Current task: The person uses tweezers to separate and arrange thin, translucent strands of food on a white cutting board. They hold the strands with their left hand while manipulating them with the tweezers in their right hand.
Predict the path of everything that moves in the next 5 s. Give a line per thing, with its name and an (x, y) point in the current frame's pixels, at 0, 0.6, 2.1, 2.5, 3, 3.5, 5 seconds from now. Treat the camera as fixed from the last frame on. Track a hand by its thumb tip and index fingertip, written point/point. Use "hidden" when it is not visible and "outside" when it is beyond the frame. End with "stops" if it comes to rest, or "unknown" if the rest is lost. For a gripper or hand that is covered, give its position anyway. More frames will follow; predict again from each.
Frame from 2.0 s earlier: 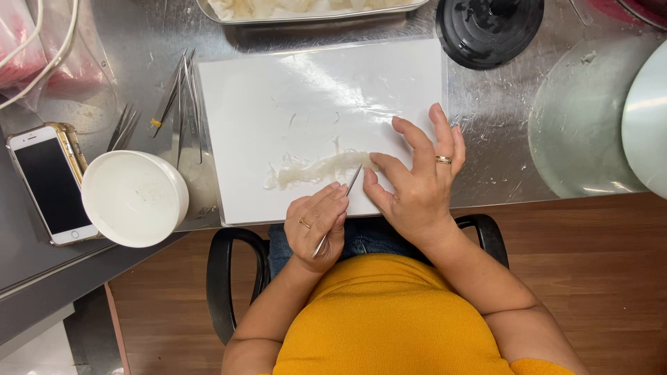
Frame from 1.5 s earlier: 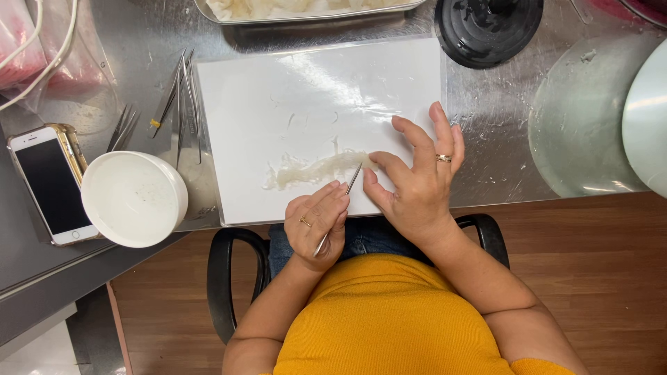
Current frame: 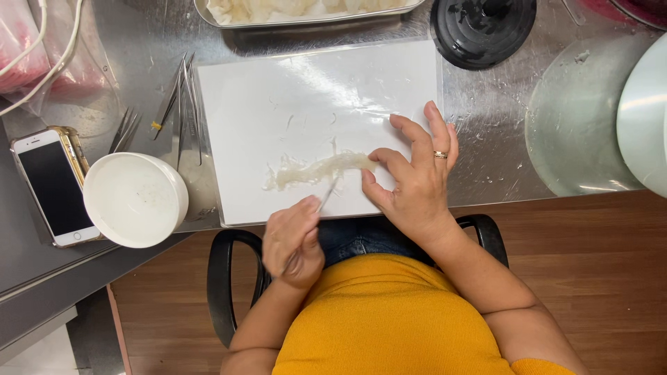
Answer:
metal tweezers: (312, 223) (167, 285) (334, 214) (333, 214) (324, 223) (276, 240) (308, 224)
left hand: (313, 227)/(317, 217) (160, 280)/(164, 270) (342, 217)/(346, 205) (341, 215)/(345, 204) (329, 226)/(335, 214) (278, 242)/(287, 231) (317, 225)/(320, 214)
right hand: (364, 168)/(374, 161) (368, 178)/(376, 161) (374, 171)/(384, 168) (374, 171)/(383, 165) (349, 184)/(358, 174) (359, 184)/(366, 165) (359, 169)/(355, 162)

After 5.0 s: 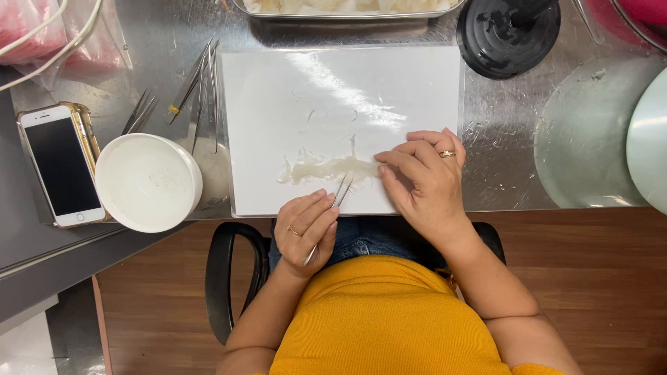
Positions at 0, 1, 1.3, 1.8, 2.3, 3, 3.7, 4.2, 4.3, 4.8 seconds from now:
metal tweezers: (327, 219) (326, 214) (325, 214) (331, 211) (331, 209) (331, 209) (331, 208) (299, 223) (258, 236) (180, 261)
left hand: (336, 220)/(339, 210) (335, 214)/(338, 204) (332, 216)/(335, 204) (338, 211)/(342, 200) (339, 209)/(342, 199) (338, 207)/(343, 197) (337, 209)/(342, 199) (304, 224)/(310, 214) (264, 240)/(264, 227) (178, 256)/(177, 246)
right hand: (381, 167)/(378, 160) (378, 171)/(374, 167) (376, 174)/(368, 169) (373, 176)/(364, 173) (375, 175)/(365, 171) (375, 174)/(365, 170) (375, 175)/(365, 171) (379, 177)/(371, 163) (379, 178)/(375, 163) (380, 180)/(388, 160)

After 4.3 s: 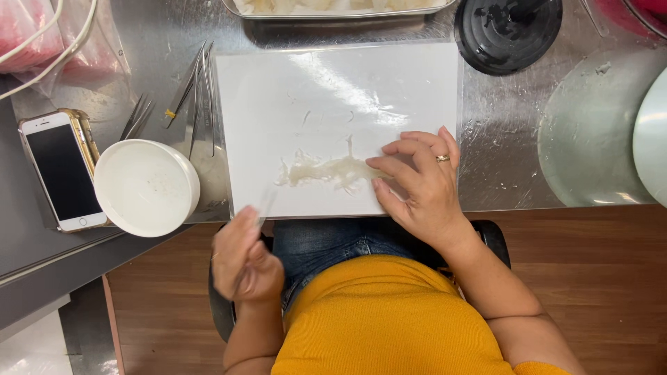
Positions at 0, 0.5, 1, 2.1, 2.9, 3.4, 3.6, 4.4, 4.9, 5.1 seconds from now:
metal tweezers: (253, 240) (176, 266) (345, 223) (357, 218) (355, 218) (353, 217) (355, 217) (283, 232) (166, 262) (228, 259)
left hand: (259, 244)/(259, 231) (173, 261)/(173, 251) (354, 229)/(359, 215) (363, 222)/(370, 211) (362, 220)/(367, 209) (358, 219)/(364, 207) (360, 218)/(366, 206) (290, 235)/(293, 221) (160, 255)/(164, 249) (235, 254)/(228, 243)
right hand: (374, 179)/(370, 164) (376, 182)/(383, 161) (392, 183)/(397, 167) (396, 174)/(402, 172) (397, 173)/(403, 173) (398, 173)/(404, 173) (398, 173)/(404, 173) (392, 181)/(403, 162) (376, 183)/(386, 163) (376, 178)/(385, 164)

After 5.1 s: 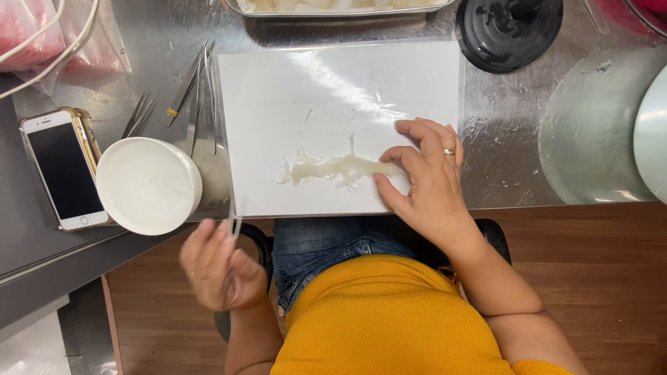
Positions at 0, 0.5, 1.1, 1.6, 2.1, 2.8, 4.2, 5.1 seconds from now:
metal tweezers: (230, 255) (300, 220) (293, 219) stops
left hand: (237, 251)/(230, 240) (308, 222)/(310, 210) (301, 218)/(302, 206) (305, 221)/(307, 207) (302, 218)/(306, 207) stops
right hand: (378, 175)/(386, 161) (375, 174)/(387, 164) (377, 175)/(384, 172) (377, 176)/(384, 174) (376, 177)/(384, 174) (376, 176)/(384, 172) (329, 194)/(327, 176) (329, 194)/(327, 175)

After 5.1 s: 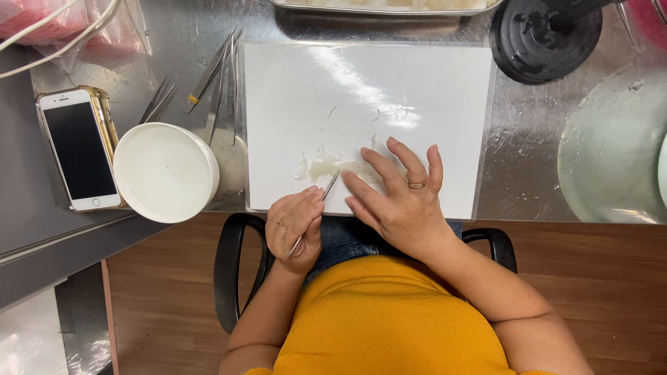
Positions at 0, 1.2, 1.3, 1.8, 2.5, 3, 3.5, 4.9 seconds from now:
metal tweezers: (314, 214) (309, 214) (307, 215) (313, 215) (192, 254) (259, 231) (282, 219) (283, 222)
translucent strip of food strands: (357, 169) (356, 168) (356, 168) (357, 168) (350, 169) (323, 170) (318, 163) (350, 169)
left hand: (321, 216)/(325, 205) (316, 217)/(320, 206) (313, 220)/(317, 207) (322, 218)/(325, 208) (198, 255)/(189, 243) (264, 238)/(264, 228) (287, 224)/(289, 211) (293, 229)/(295, 215)
right hand: (348, 195)/(348, 176) (348, 195)/(347, 178) (348, 196)/(347, 178) (348, 195)/(347, 176) (349, 196)/(359, 172) (323, 178)/(331, 164) (316, 171)/(327, 149) (388, 181)/(398, 171)

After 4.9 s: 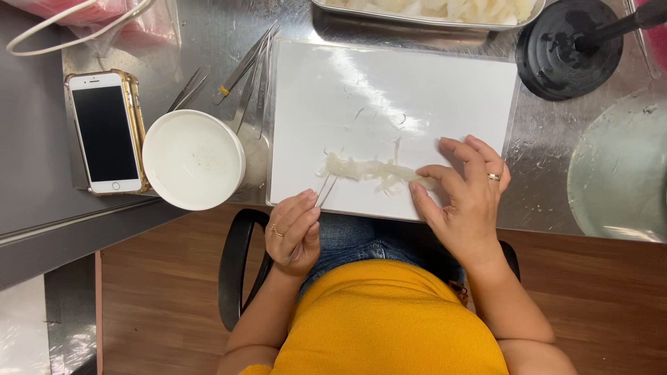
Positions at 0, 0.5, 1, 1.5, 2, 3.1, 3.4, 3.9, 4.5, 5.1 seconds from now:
metal tweezers: (308, 217) (314, 216) (321, 215) (324, 212) (324, 210) (324, 210) (320, 212) (247, 235) (311, 222) (325, 209)
left hand: (318, 224)/(320, 210) (322, 220)/(326, 207) (329, 217)/(333, 205) (332, 215)/(335, 203) (331, 212)/(336, 201) (331, 212)/(336, 200) (328, 216)/(333, 205) (256, 244)/(255, 229) (317, 226)/(320, 214) (333, 211)/(337, 200)
right hand: (412, 183)/(423, 174) (356, 193)/(358, 173) (357, 194)/(357, 177) (358, 193)/(357, 173) (357, 192)/(356, 173) (358, 194)/(357, 173) (359, 195)/(362, 168) (358, 188)/(362, 171) (355, 192)/(355, 175) (354, 191)/(355, 173)

